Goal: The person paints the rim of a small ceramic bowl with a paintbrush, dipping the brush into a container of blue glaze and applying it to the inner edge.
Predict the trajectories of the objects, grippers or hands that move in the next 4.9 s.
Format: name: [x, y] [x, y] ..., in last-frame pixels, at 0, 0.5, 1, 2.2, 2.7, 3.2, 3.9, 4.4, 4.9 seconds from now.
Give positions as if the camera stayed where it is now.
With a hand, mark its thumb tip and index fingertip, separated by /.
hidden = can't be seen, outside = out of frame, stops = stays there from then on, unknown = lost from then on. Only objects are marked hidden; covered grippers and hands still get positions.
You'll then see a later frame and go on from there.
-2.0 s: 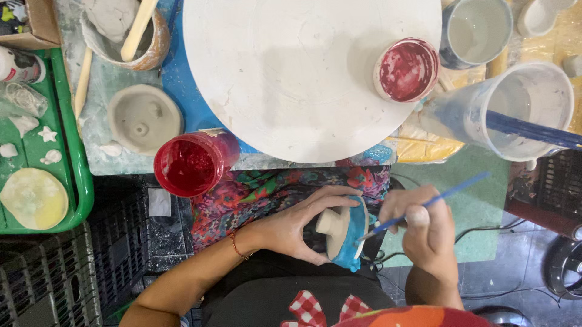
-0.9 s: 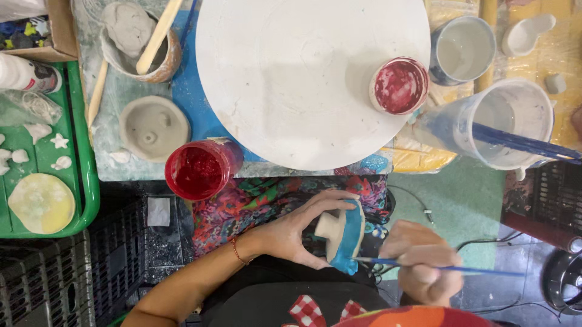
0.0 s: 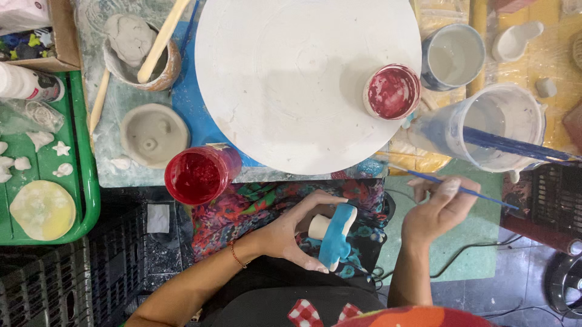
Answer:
small blue-glazed ceramic bowl: [336, 235] [336, 232] [336, 232] [339, 224] [340, 228] [339, 229] [339, 241] [329, 135] [304, 78]
thin blue paintbrush: [453, 188] [426, 195] [426, 190] [437, 202] [416, 202] [436, 202] [473, 207] [462, 207] [449, 201]
left hand: [321, 270]/[346, 200] [322, 266]/[342, 199] [325, 266]/[343, 198] [334, 262]/[338, 190] [331, 265]/[342, 194] [330, 266]/[343, 196] [315, 264]/[348, 203] [313, 174]/[297, 109] [304, 113]/[274, 58]
right hand: [456, 182]/[446, 183] [419, 186]/[419, 184] [417, 179]/[419, 180] [455, 198]/[431, 203] [412, 200]/[400, 203] [421, 202]/[409, 200] [489, 208]/[471, 206] [469, 210]/[460, 205] [457, 199]/[450, 198]

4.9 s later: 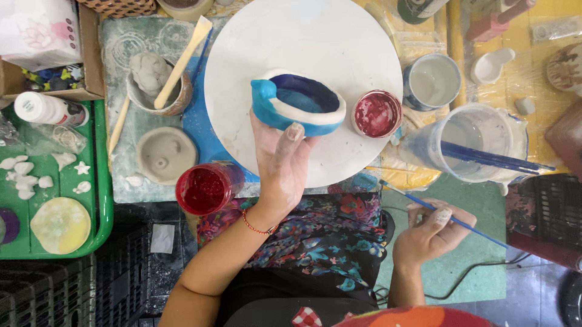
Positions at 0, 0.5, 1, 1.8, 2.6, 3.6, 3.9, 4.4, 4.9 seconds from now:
small blue-glazed ceramic bowl: [298, 104] [304, 106] [309, 108] [312, 112] [317, 123] [342, 146] stops
thin blue paintbrush: [442, 213] [435, 213] [408, 207] [389, 207] [423, 202] [478, 198] [470, 214] [467, 218] [468, 212]
left hand: [298, 131]/[275, 88] [315, 136]/[274, 94] [322, 141]/[277, 95] [325, 143]/[279, 93] [322, 149]/[289, 103] [352, 199]/[308, 110] [351, 203]/[314, 116] [352, 205]/[313, 124] [353, 204]/[313, 123]
right hand: [448, 211]/[443, 211] [429, 204]/[426, 205] [400, 199]/[399, 198] [380, 200]/[381, 198] [452, 194]/[427, 204] [489, 203]/[451, 185] [474, 216]/[448, 194] [461, 219]/[440, 196] [468, 215]/[444, 193]

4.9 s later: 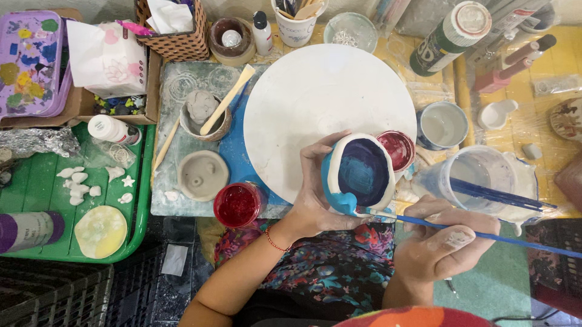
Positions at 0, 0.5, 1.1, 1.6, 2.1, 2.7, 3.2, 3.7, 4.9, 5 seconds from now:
small blue-glazed ceramic bowl: [358, 174] [358, 174] [357, 173] [357, 171] [357, 172] [357, 174] [338, 162] [350, 167] [352, 160] [352, 158]
thin blue paintbrush: [470, 233] [469, 242] [467, 259] [465, 259] [477, 250] [483, 229] [486, 221] [516, 217] [399, 241] [402, 245]
left hand: [366, 224]/[333, 151] [365, 223]/[331, 150] [368, 221]/[331, 151] [366, 220]/[330, 150] [368, 219]/[330, 150] [365, 221]/[328, 150] [360, 204]/[304, 128] [366, 210]/[333, 132] [372, 201]/[330, 127] [372, 201]/[330, 126]
right hand: [469, 233]/[449, 217] [474, 234]/[453, 222] [457, 251]/[449, 232] [451, 253]/[447, 229] [468, 229]/[485, 237] [486, 231]/[460, 215] [480, 208]/[482, 211] [510, 200]/[502, 211] [395, 235]/[393, 232] [398, 242]/[397, 235]

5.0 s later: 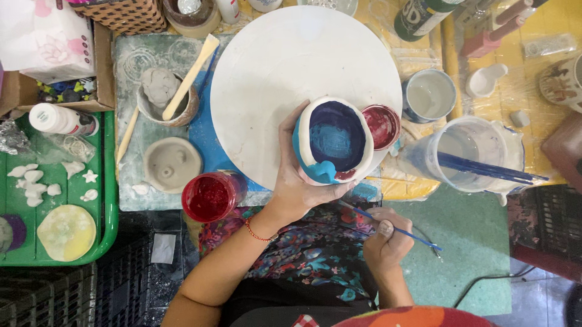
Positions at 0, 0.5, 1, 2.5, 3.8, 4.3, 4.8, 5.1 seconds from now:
small blue-glazed ceramic bowl: [333, 140] [333, 140] [333, 140] [347, 164] [346, 163] stops
thin blue paintbrush: [388, 224] [388, 224] [385, 228] [470, 217] [461, 239] [472, 252] [438, 264] [435, 264]
left hand: [355, 186]/[306, 105] [355, 185]/[307, 105] [355, 185]/[307, 105] [355, 214]/[328, 119] [350, 218]/[325, 118] [355, 211]/[323, 116] stops
right hand: [385, 222]/[383, 215] [382, 218]/[382, 212] [376, 220]/[381, 215] [487, 221]/[455, 210] [472, 247]/[450, 221] [477, 255]/[456, 225] [446, 273]/[416, 235] [451, 277]/[425, 238]

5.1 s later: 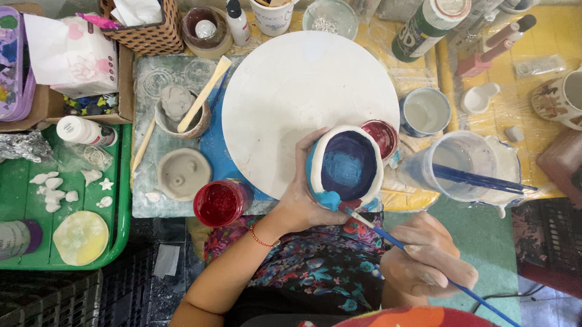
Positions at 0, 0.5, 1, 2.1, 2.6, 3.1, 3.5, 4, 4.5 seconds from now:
small blue-glazed ceramic bowl: [345, 169] [346, 169] [346, 168] [360, 193] [363, 195] [362, 193] [358, 190] [359, 191] [362, 194]
thin blue paintbrush: [431, 268] [450, 254] [446, 254] [473, 214] [469, 218] [486, 232] [481, 225] [487, 230] [490, 225]
left hand: [352, 219]/[323, 129] [352, 215]/[325, 128] [350, 215]/[323, 127] [356, 244]/[351, 155] [353, 245]/[356, 162] [353, 244]/[355, 157] [351, 238]/[351, 147] [352, 241]/[352, 155] [354, 239]/[359, 160]
right hand: [445, 279]/[422, 244] [458, 264]/[445, 235] [458, 263]/[440, 235] [484, 217]/[454, 215] [476, 222]/[449, 215] [494, 233]/[463, 223] [492, 231]/[464, 220] [493, 237]/[460, 223] [495, 231]/[468, 215]

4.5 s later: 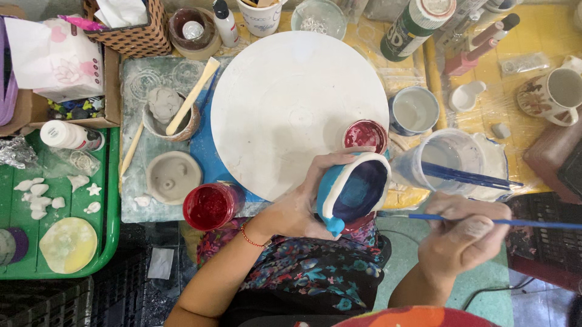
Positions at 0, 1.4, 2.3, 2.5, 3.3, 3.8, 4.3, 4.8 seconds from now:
small blue-glazed ceramic bowl: [354, 193] [351, 182] [345, 174] [344, 173] [339, 164] stops
thin blue paintbrush: [478, 221] [475, 245] [457, 245] [469, 252] [478, 254] [372, 244] [364, 251] [457, 265]
left hand: [346, 239]/[350, 160] [348, 233]/[342, 141] [342, 225]/[331, 131] [344, 223]/[330, 131] [345, 211]/[323, 125] [346, 204]/[316, 122] stops
right hand: [484, 227]/[458, 212] [480, 249]/[460, 233] [462, 246]/[445, 233] [476, 246]/[457, 238] [491, 257]/[472, 241] [359, 232]/[366, 230] [347, 238]/[356, 233] [473, 266]/[487, 256]

